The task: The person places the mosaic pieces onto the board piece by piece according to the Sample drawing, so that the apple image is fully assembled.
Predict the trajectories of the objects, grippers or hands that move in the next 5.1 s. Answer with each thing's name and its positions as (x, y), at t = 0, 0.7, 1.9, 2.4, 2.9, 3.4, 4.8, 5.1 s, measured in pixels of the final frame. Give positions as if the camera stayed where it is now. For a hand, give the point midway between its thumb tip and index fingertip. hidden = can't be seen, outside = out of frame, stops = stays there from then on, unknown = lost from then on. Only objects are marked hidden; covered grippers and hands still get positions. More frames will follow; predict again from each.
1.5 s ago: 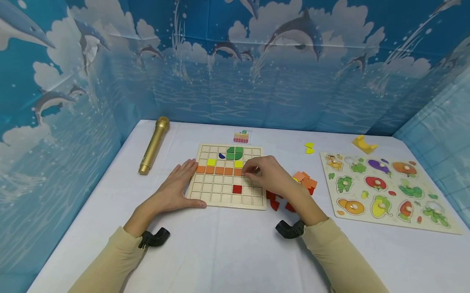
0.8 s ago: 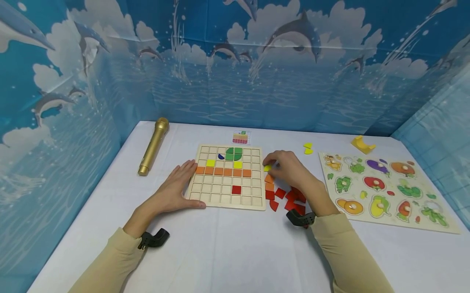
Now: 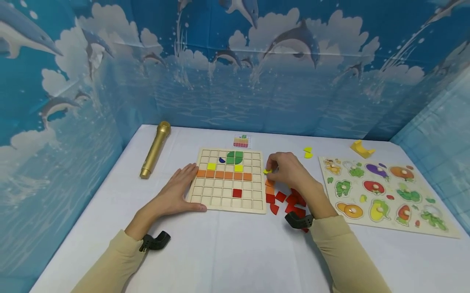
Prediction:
yellow quarter-circle tile: (267, 172) (224, 166) (202, 167) stops
yellow quarter-circle tile: (308, 155) (308, 155) (308, 155) (308, 155) (308, 155) (307, 156) (292, 154) (282, 157)
right hand: (275, 174) (231, 168) (212, 166) (249, 163) (300, 149) (311, 155) (294, 156) (285, 158)

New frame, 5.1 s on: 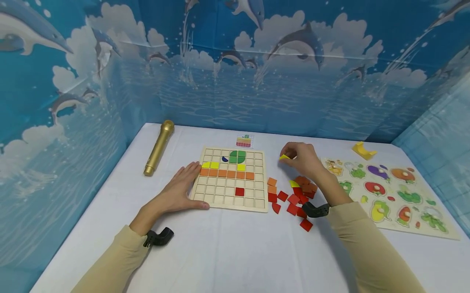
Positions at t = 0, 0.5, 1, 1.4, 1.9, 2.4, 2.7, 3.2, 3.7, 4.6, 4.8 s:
yellow quarter-circle tile: (284, 157) (279, 155) (272, 154) (265, 154) (254, 159) (232, 163) (225, 164) stops
right hand: (288, 159) (281, 154) (275, 155) (269, 153) (259, 156) (237, 159) (229, 162) (227, 164) (231, 166) (297, 147) (313, 145)

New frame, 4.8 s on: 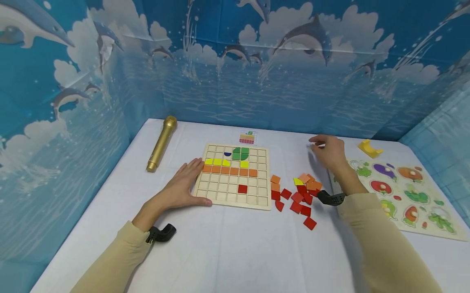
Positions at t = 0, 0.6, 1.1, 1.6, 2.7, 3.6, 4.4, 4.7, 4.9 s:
yellow quarter-circle tile: hidden (312, 149) (309, 150) (275, 151) (235, 162) stops
right hand: (318, 143) (319, 150) (315, 150) (282, 149) (242, 163) (235, 160) (239, 160) (256, 160) (270, 163)

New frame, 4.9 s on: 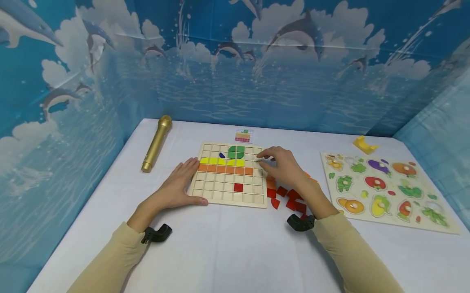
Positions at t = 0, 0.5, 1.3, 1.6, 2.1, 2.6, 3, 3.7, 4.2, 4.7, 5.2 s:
yellow quarter-circle tile: (294, 179) (294, 179) (292, 178) (288, 175) (261, 163) (250, 163) stops
orange square tile: (271, 178) (271, 178) (271, 178) (271, 178) (271, 178) hidden hidden (272, 177) (273, 173) (265, 170) (225, 172)
right hand: (265, 161) (294, 178) (294, 179) (290, 176) (264, 165) (254, 163) (254, 163) (275, 174) (276, 174) (267, 171) (229, 173)

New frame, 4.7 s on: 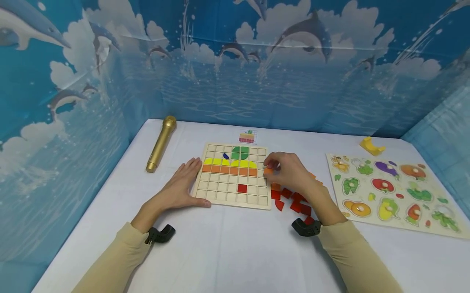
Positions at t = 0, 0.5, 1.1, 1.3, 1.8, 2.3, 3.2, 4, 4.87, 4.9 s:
orange square tile: (269, 172) (228, 173) (207, 175) stops
orange square tile: (304, 178) (304, 178) (304, 178) (304, 178) (304, 178) (304, 178) hidden (306, 178) (274, 174) (270, 175)
right hand: (271, 173) (233, 174) (210, 175) (209, 176) (215, 173) (254, 164) (304, 173) (306, 179) (275, 173) (272, 173)

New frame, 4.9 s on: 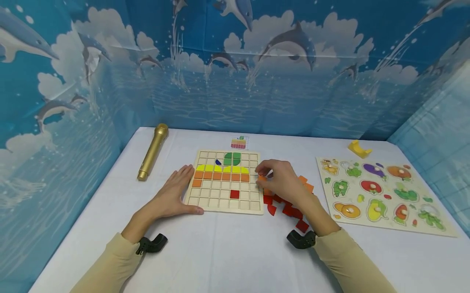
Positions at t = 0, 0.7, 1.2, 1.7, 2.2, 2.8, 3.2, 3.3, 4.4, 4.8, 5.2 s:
orange square tile: (261, 179) (209, 181) (206, 183) stops
orange square tile: (305, 189) (305, 189) (305, 189) (305, 189) (304, 190) (304, 190) (303, 191) (303, 191) (257, 181) (240, 181) (223, 185)
right hand: (263, 177) (212, 183) (209, 182) (228, 180) (267, 180) (304, 185) (309, 191) (308, 192) (265, 183) (248, 186) (230, 186)

